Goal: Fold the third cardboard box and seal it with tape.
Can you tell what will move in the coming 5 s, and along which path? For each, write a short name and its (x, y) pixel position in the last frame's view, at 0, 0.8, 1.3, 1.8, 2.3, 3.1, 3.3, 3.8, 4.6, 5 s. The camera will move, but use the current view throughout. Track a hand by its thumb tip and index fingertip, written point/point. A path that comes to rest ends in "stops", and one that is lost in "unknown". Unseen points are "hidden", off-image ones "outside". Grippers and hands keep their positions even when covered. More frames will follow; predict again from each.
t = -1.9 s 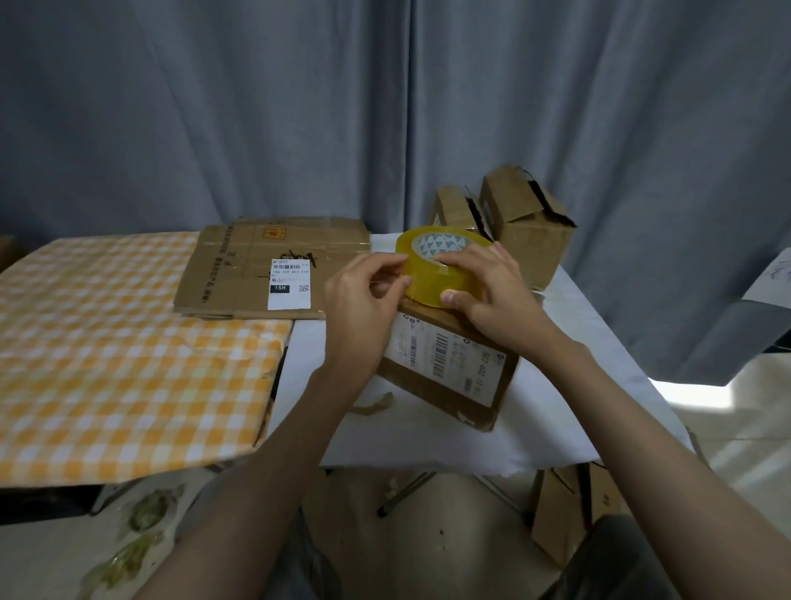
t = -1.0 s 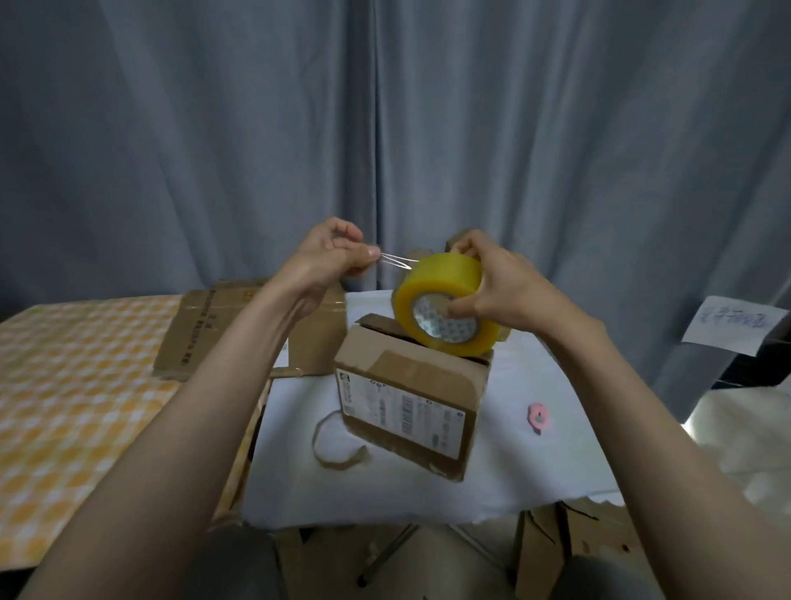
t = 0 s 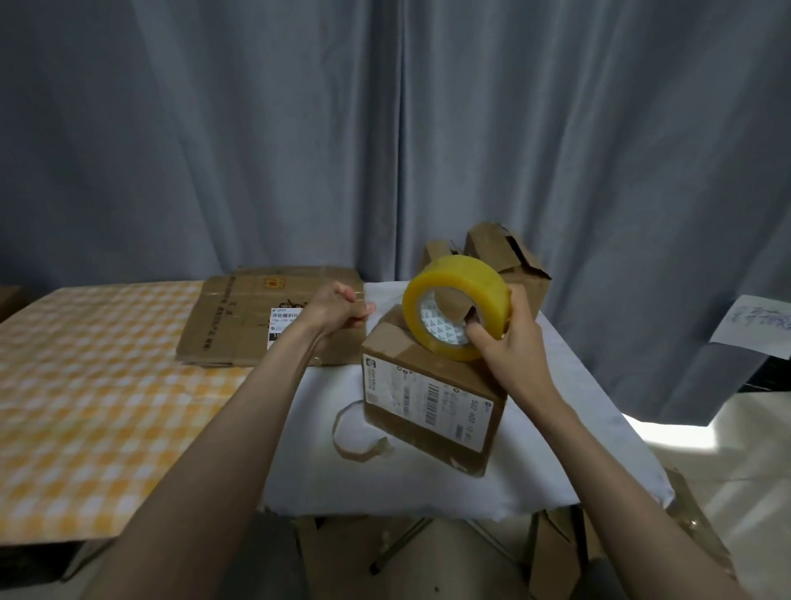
cardboard box with white shipping label: (435, 390) (435, 390) (443, 371) (446, 372) (453, 375) (457, 375) (456, 373) (419, 359) stops
roll of yellowish packing tape: (456, 308) (455, 291) (457, 294) (452, 293) (529, 299) (583, 367) (564, 381) (506, 370) (506, 377) (506, 377)
small pink box cutter: (561, 417) (561, 417) (561, 417) (561, 417) (561, 417) (561, 417) (561, 417) (561, 417) (561, 417) (566, 387)
left hand: (373, 309)/(356, 298) (371, 323)/(362, 320) (371, 327)/(376, 323) (446, 357)/(399, 299) (437, 359)/(401, 306) (439, 362)/(402, 308) (440, 361)/(402, 308) (479, 365)/(457, 298) (486, 358)/(468, 302) (501, 319)/(467, 323)
right hand: (465, 320)/(484, 294) (469, 301)/(474, 276) (467, 304)/(475, 279) (459, 310)/(479, 283) (543, 294)/(545, 267) (593, 356)/(569, 325) (576, 372)/(554, 344) (517, 365)/(500, 340) (546, 386)/(540, 383) (557, 392)/(567, 382)

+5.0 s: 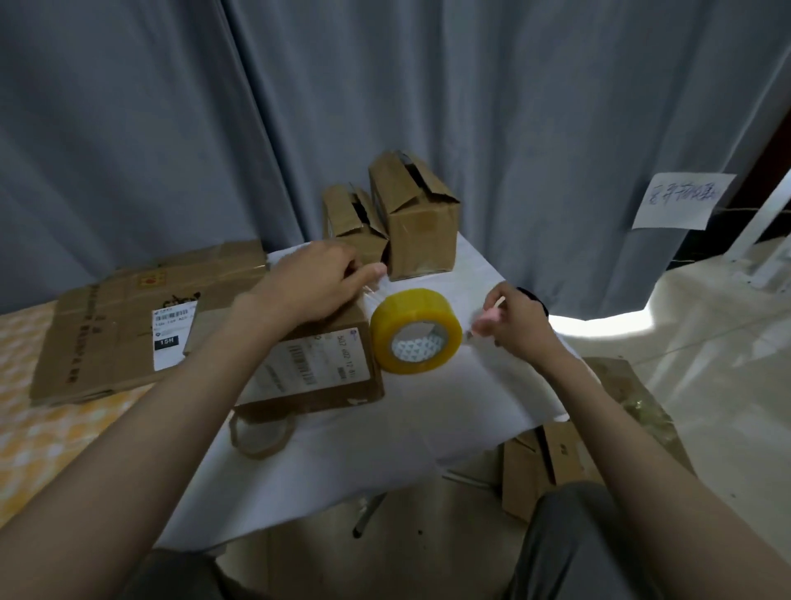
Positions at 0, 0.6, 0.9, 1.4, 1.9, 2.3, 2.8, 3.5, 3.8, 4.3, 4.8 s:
roll of yellowish packing tape: (415, 332) (415, 332) (415, 332) (415, 332) (411, 326) (408, 330) (420, 328) (432, 336) (432, 331) (438, 340) (414, 334)
small pink box cutter: (486, 320) (411, 295) (400, 300) (428, 315) (455, 330) (475, 341) stops
left hand: (389, 265)/(359, 278) (398, 289)/(380, 280) (395, 289)/(375, 280) (398, 294)/(377, 279) (389, 271)/(376, 268) (377, 277)/(379, 286) (392, 273)/(373, 301) (408, 279)/(408, 287) (408, 281)/(406, 285) (379, 269)/(376, 235) (337, 284)/(325, 250)
right hand: (480, 327)/(488, 314) (401, 290)/(412, 288) (387, 307)/(391, 304) (471, 329)/(468, 337) (380, 319)/(392, 286) (382, 317)/(392, 307) (400, 309)/(409, 302) (426, 305)/(422, 283) (420, 311)/(419, 286) (431, 287)/(427, 294) (402, 269)/(408, 274)

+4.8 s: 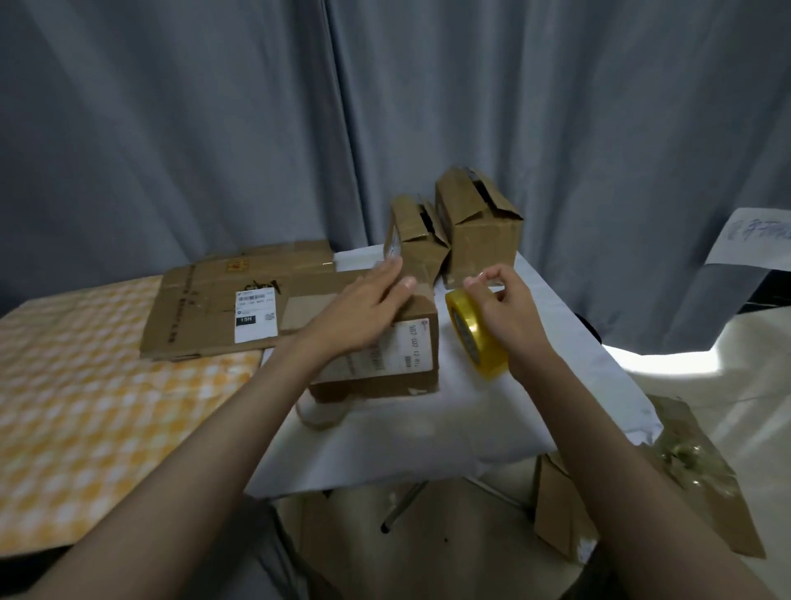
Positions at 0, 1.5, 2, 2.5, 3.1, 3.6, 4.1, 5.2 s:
cardboard box with white shipping label: (361, 332) (386, 333) (386, 333) (386, 333) (381, 327) (375, 324) stops
roll of yellowish packing tape: (476, 333) (510, 356) (503, 361) (485, 346) (477, 348) (458, 364) (457, 378) (456, 376)
small pink box cutter: (531, 349) (531, 349) (531, 349) (531, 349) (531, 349) (531, 349) hidden (458, 316)
left hand: (412, 280)/(401, 251) (493, 265)/(483, 266) (444, 243)/(437, 242) (433, 250)/(429, 249) (453, 261)/(441, 281) (442, 267)/(435, 244) (446, 271)/(435, 265) (457, 350)/(432, 267)
right hand: (469, 274)/(474, 279) (520, 323)/(510, 313) (500, 312)/(505, 303) (477, 288)/(488, 283) (467, 298)/(478, 289) (452, 330)/(461, 313) (506, 332)/(487, 332) (459, 317)/(449, 308)

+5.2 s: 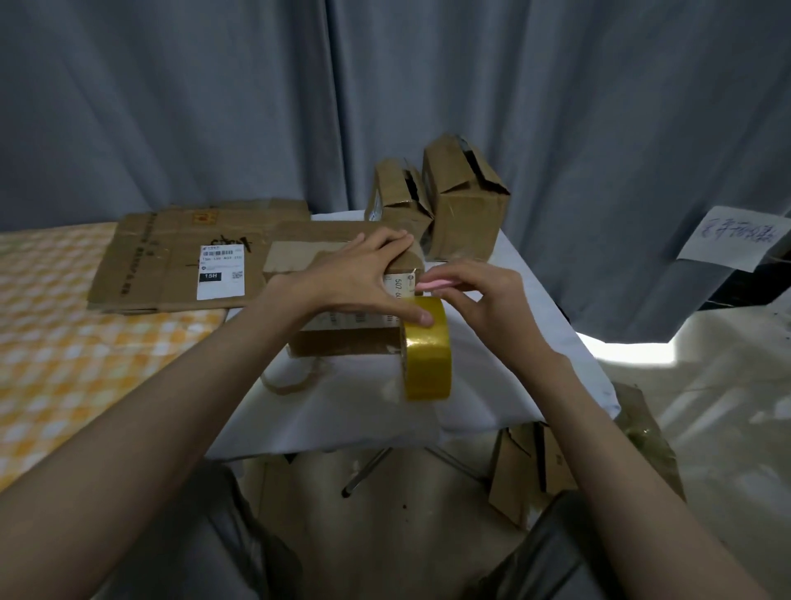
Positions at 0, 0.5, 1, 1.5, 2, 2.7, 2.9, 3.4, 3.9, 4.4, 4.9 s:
roll of yellowish packing tape: (426, 348) (426, 348) (425, 358) (434, 362) (462, 342) (465, 327) stops
small pink box cutter: (434, 285) (429, 283) (482, 283) hidden hidden hidden hidden hidden hidden hidden hidden
left hand: (430, 320)/(412, 233) (425, 320)/(413, 234) (422, 326)/(415, 227) (437, 331)/(414, 228) (425, 262)/(411, 245) (424, 268)/(407, 246) (428, 256)/(409, 246) (429, 262)/(420, 226) (431, 251)/(422, 270) (427, 246)/(422, 227) (444, 234)/(439, 209)
right hand: (435, 286)/(426, 276) (430, 285)/(422, 274) (479, 287)/(470, 282) (467, 307)/(468, 313) (465, 298)/(475, 296) (468, 290)/(478, 285) (466, 294)/(476, 288) (462, 295)/(479, 286) stops

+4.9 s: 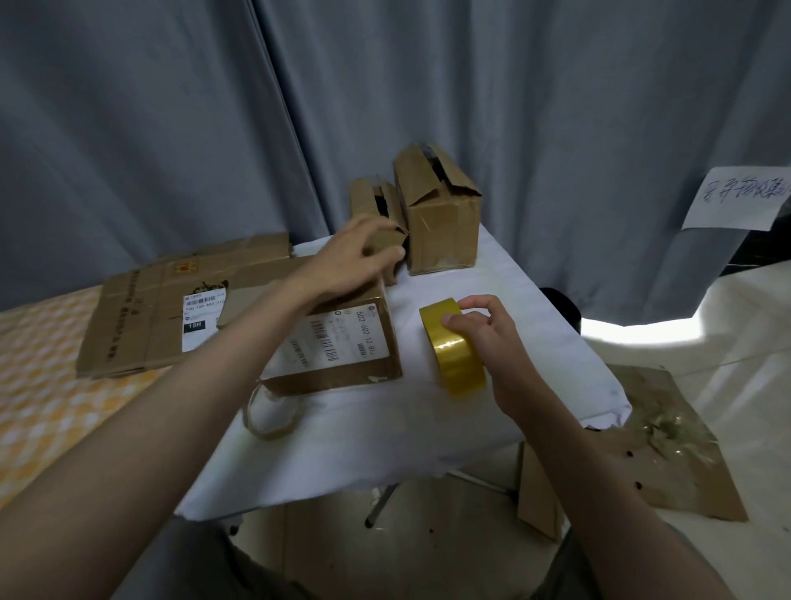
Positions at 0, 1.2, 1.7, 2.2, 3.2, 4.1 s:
cardboard box with white shipping label: (314, 323) (349, 326) (365, 314) stops
roll of yellowish packing tape: (452, 346) (456, 341) (455, 318) (469, 316) (485, 340) (502, 362)
left hand: (406, 253)/(401, 226) (332, 365)/(371, 262) (420, 306)/(374, 254) (447, 288)/(466, 262) (466, 285)/(461, 284) (340, 264)/(342, 266)
right hand: (441, 313)/(458, 303) (450, 308)/(465, 293) (455, 324)/(465, 293) (468, 328)/(478, 294) (471, 315)/(478, 297) (460, 324)/(493, 336)

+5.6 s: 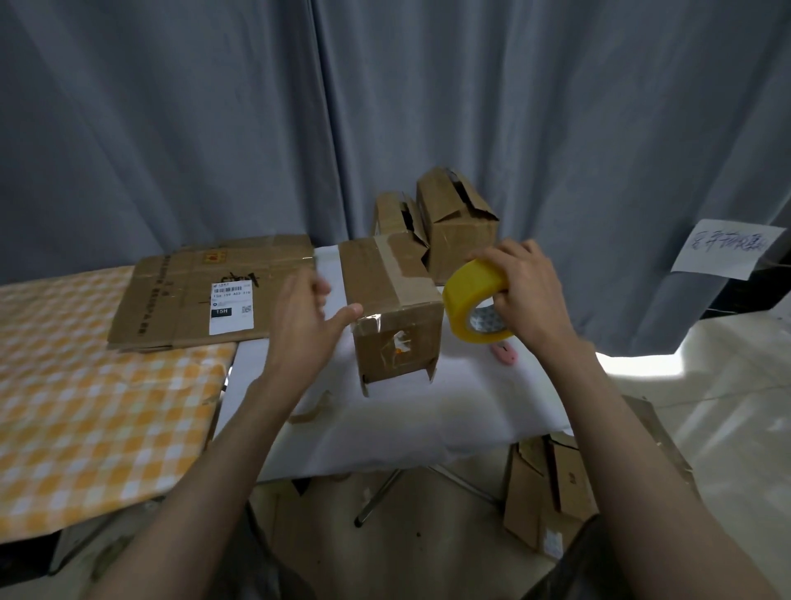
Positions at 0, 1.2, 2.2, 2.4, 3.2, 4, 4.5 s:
cardboard box with white shipping label: (392, 309) (377, 299) (371, 298) (364, 297) (343, 307) stops
roll of yellowish packing tape: (481, 302) (461, 345) (445, 359) (428, 376) (389, 381) (396, 385) (397, 383)
small pink box cutter: (503, 353) hidden (480, 312) (458, 328) (415, 310) (372, 340) (381, 329)
left hand: (357, 303)/(332, 290) (437, 334)/(423, 278) (428, 352)/(406, 282) (411, 363)/(395, 289) (394, 351)/(362, 288) (405, 363)/(366, 290) (406, 361)/(366, 289)
right hand: (502, 290)/(471, 254) (461, 337)/(466, 292) (475, 312)/(473, 318) (455, 321)/(455, 331) (414, 309)/(409, 305) (374, 334)/(367, 339) (380, 326)/(376, 326)

